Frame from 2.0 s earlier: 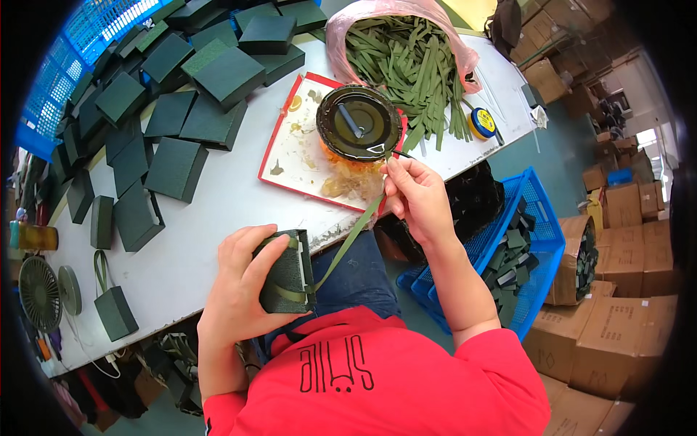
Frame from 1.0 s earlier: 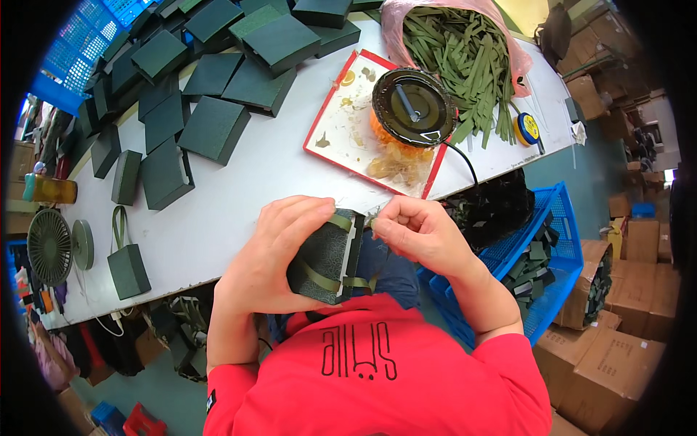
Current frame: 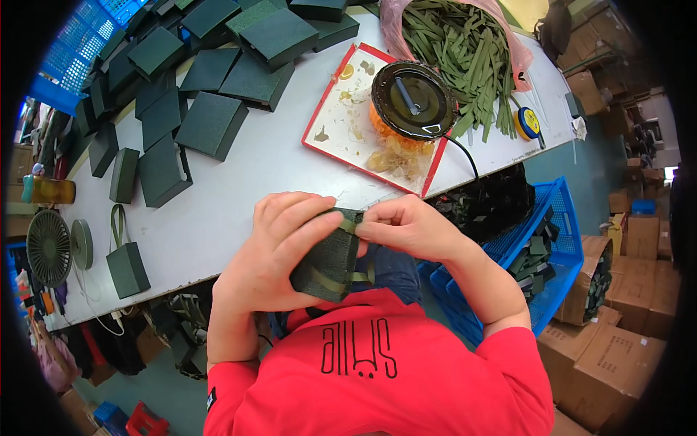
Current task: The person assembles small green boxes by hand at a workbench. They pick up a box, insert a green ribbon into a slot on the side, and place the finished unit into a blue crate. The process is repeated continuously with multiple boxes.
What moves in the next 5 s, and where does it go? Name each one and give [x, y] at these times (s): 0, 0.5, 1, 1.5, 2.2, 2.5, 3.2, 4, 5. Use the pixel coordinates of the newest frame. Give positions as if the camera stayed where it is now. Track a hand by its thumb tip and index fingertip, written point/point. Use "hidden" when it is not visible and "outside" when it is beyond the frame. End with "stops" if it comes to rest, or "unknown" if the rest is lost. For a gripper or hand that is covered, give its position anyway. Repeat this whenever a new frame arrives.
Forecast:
dark green box with ribbon handle: [327, 257] [326, 257] [302, 245] [297, 243] [126, 271] stops
dark green box: [164, 171] [164, 171] [164, 171] [164, 171] [164, 171] [164, 171] [229, 199] [250, 217] [243, 219]
olive green ribbon: [370, 269] [366, 265] [378, 230] [356, 233] [112, 219] [115, 219] [122, 220] stops
left hand: [331, 283]/[342, 217] [327, 282]/[339, 216] [316, 276]/[302, 201] [316, 275]/[294, 198] [132, 264]/[94, 263] [159, 214]/[134, 186] [244, 221]/[206, 169] [262, 245]/[234, 181] [422, 245]/[426, 224]
right hand: [359, 228]/[363, 243] [351, 231]/[354, 235] [516, 200]/[519, 213] [369, 253]/[371, 254] [413, 210]/[402, 201] [411, 211]/[405, 195] [464, 145]/[460, 131] [463, 141]/[458, 125] [421, 231]/[426, 230]

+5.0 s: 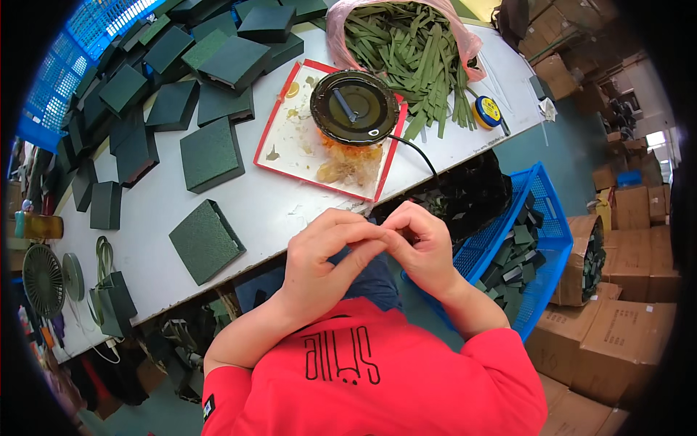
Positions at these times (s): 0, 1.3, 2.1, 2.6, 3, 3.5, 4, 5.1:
dark green box: [207, 241] [207, 241] [207, 241] [207, 241] [207, 241] [212, 239] [208, 233] [226, 238]
olive green ribbon: hidden hidden hidden hidden hidden hidden [421, 120] [379, 183]
left hand: [376, 248]/[375, 227] [372, 242]/[372, 239] [384, 258]/[376, 258] [395, 283]/[386, 277] [342, 280]/[339, 276] [224, 257]/[196, 217] [190, 248]/[182, 241] [247, 267]/[208, 201]
right hand: [375, 236]/[382, 234] [382, 237]/[381, 242] [403, 219]/[397, 236] [424, 138]/[424, 128] [414, 135]/[415, 128] [416, 139]/[415, 132] [435, 121]/[432, 107] [396, 154]/[389, 157]

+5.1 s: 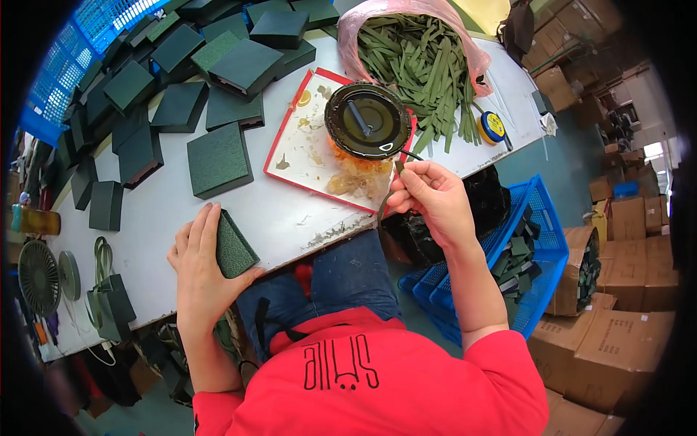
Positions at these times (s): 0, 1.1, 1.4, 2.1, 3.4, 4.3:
dark green box: [231, 245] [233, 245] [250, 249] [290, 266] [264, 257] [293, 260]
olive green ribbon: [388, 196] [384, 202] [383, 215] [317, 296] [353, 239] [370, 232]
left hand: [251, 275]/[214, 207] [247, 271]/[214, 207] [276, 284]/[231, 205] [302, 300]/[291, 212] [285, 293]/[251, 211] [310, 296]/[289, 217]
right hand: [406, 169]/[399, 171] [401, 155]/[403, 169] [385, 206]/[388, 213] [313, 286]/[331, 287] [419, 201]/[400, 185] [397, 160]/[388, 172]

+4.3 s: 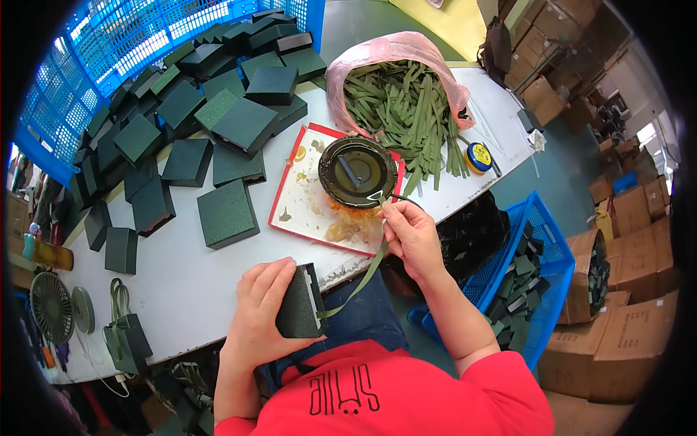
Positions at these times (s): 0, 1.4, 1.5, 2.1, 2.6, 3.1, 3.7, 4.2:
dark green box: [300, 302] [299, 311] [299, 312] [299, 308] [297, 310] [300, 310] [286, 301] [267, 296]
olive green ribbon: [368, 272] [368, 326] [368, 326] [366, 315] [350, 316] [357, 296] [332, 279] [324, 277]
left hand: [317, 333]/[293, 265] [323, 344]/[295, 261] [322, 344]/[296, 264] [314, 339]/[299, 269] [311, 338]/[296, 268] [315, 339]/[294, 264] [305, 325]/[281, 258] [295, 321]/[255, 253]
right hand: [387, 205]/[380, 216] [327, 286]/[337, 295] [327, 288]/[338, 296] [329, 279]/[327, 276] [325, 283]/[334, 280] [380, 247]/[379, 249] [314, 314]/[334, 314] [480, 234]/[472, 249]

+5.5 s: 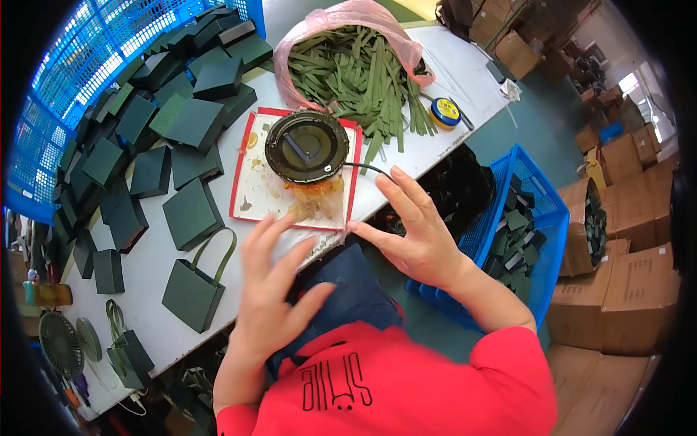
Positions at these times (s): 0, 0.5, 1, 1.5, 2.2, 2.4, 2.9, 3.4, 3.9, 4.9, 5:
dark green box: [193, 295] [193, 295] [193, 295] [200, 301] [188, 289] [209, 282] [228, 277] [229, 277] [230, 277] [246, 296] [250, 295]
olive green ribbon: [228, 232] [228, 232] [228, 232] [221, 235] [181, 254] [219, 265] [229, 258] [230, 257] [230, 257] [257, 291] [261, 289]
olive green ribbon: hidden hidden hidden [411, 124] [452, 130] [437, 217] [351, 200] [346, 199] [344, 201] [286, 307] [291, 305]
left hand: [324, 288]/[310, 241] [359, 267]/[355, 263] [315, 315]/[312, 308] [180, 285]/[168, 268] [207, 310]/[191, 316] [231, 316]/[220, 280] [258, 301]/[218, 254] [257, 299]/[218, 251] [257, 300]/[220, 252] [288, 328]/[247, 255] [288, 324]/[253, 257]
right hand: [385, 234]/[359, 225] [432, 312]/[411, 298] [411, 149]/[414, 142] [406, 140]/[410, 142] [465, 149]/[457, 125] [454, 206]/[451, 199] [351, 185]/[346, 190] [340, 175]/[338, 187] [343, 176]/[345, 190] [284, 306]/[301, 308] [285, 305]/[304, 307]

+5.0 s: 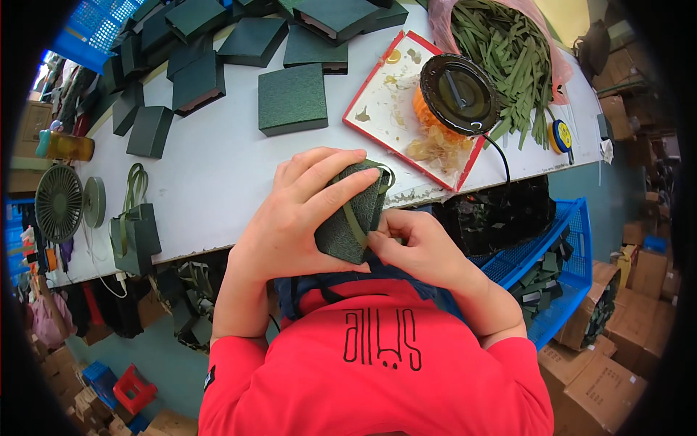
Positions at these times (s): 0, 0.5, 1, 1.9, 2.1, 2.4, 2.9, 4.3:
dark green box: [351, 215] [339, 199] [347, 204] [348, 205] [350, 207] [349, 207] [349, 214] [349, 217]
olive green ribbon: [350, 213] [335, 203] [326, 205] [329, 206] [330, 206] [330, 207] [338, 211] [340, 214]
olive green ribbon: [370, 242] [391, 222] [406, 218] [426, 202] [427, 201] [427, 202] [407, 254] [396, 236]
left hand: [361, 262]/[370, 174] [354, 242]/[353, 158] [366, 253]/[350, 162] [361, 253]/[352, 167] [363, 254]/[356, 168] [362, 253]/[354, 167] [365, 265]/[359, 157] [359, 262]/[361, 164]
right hand: [366, 240]/[380, 250] [411, 212]/[400, 191] [442, 201]/[422, 186] [479, 144]/[469, 151] [471, 138]/[463, 150] [471, 138]/[464, 152] [411, 199]/[412, 210] [393, 193]/[394, 193]

